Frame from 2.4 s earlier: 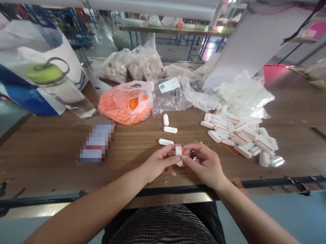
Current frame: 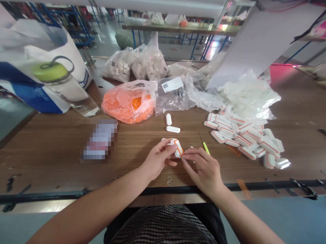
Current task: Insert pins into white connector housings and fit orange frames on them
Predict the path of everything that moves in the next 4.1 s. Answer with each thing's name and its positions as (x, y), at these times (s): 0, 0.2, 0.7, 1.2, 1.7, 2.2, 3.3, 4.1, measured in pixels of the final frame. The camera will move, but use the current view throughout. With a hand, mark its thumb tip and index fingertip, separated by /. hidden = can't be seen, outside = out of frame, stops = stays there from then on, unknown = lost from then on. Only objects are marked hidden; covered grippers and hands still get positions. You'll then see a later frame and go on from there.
white connector housing with orange frame: (177, 148) (177, 147) (178, 149) (177, 149) (177, 149) (179, 152) (182, 160) hidden
left hand: (178, 145)/(177, 142) (178, 146)/(178, 142) (179, 147)/(180, 141) (181, 152)/(179, 139) (182, 156)/(180, 141) (182, 155)/(184, 144) (181, 152)/(186, 149) (187, 171)/(189, 151)
right hand: (184, 159)/(179, 159) (187, 157)/(183, 159) (185, 154)/(183, 156) (184, 153)/(181, 154) (183, 156)/(181, 153) (184, 153)/(183, 154) (181, 150)/(181, 157) (222, 135)/(223, 132)

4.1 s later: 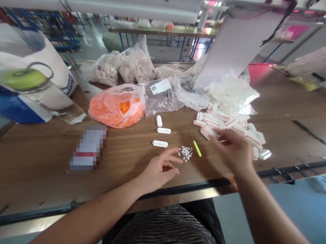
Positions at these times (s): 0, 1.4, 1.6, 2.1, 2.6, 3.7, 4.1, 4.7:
white connector housing: (164, 130) (171, 152) (172, 162) (169, 164) (168, 164) (166, 168) (165, 168) (169, 165)
green-handled pick tool: (196, 147) (196, 147) (195, 147) hidden hidden (190, 155) stops
left hand: (179, 172)/(180, 152) (174, 158)/(175, 152) (172, 164)/(173, 160) (170, 165)/(171, 165) (167, 174)/(169, 161) (165, 172)/(165, 169) (165, 171)/(164, 168) (164, 170)/(164, 167)
right hand: (209, 134)/(210, 130) (187, 158)/(181, 147) (199, 153)/(195, 153) (193, 147)/(189, 149) (195, 147)/(193, 148) (167, 167)/(168, 170) (166, 167)/(167, 170) (186, 146)/(184, 147)

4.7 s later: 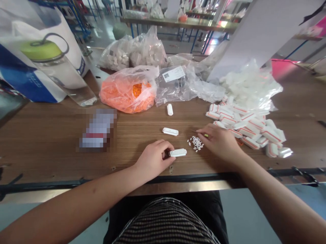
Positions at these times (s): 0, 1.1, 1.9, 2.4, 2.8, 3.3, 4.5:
right hand: (198, 135)/(194, 136) (195, 134)/(194, 137) (180, 147)/(181, 151) (175, 152)/(175, 157) (176, 158)/(175, 159) (197, 134)/(198, 139) (177, 151)/(178, 156)

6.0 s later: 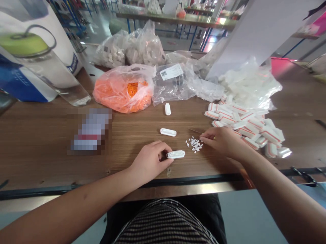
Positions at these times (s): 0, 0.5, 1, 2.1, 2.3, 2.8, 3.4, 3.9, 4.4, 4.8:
right hand: (203, 138)/(201, 142) (190, 143)/(190, 147) (174, 154)/(175, 158) (195, 134)/(197, 139) (195, 133)/(196, 137) (196, 136)/(196, 139) (196, 133)/(194, 136) (198, 133)/(201, 139) (197, 133)/(198, 138) (196, 136)/(197, 140)

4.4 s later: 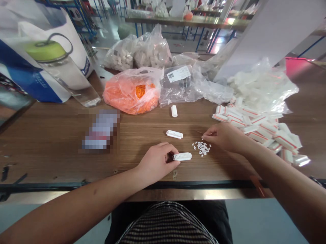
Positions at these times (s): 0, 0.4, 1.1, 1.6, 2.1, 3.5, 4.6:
right hand: (204, 136)/(205, 141) (203, 138)/(204, 142) (181, 157)/(181, 161) (189, 156)/(185, 157) (205, 142)/(204, 147) (182, 155)/(181, 160) (213, 144)/(212, 147)

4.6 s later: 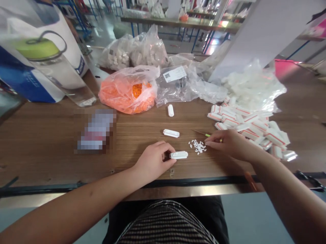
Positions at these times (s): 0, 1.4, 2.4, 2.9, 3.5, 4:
right hand: (208, 142)/(207, 145) (209, 140)/(210, 144) (197, 146)/(197, 150) (180, 153)/(181, 157) (181, 155)/(180, 159) (204, 142)/(203, 145)

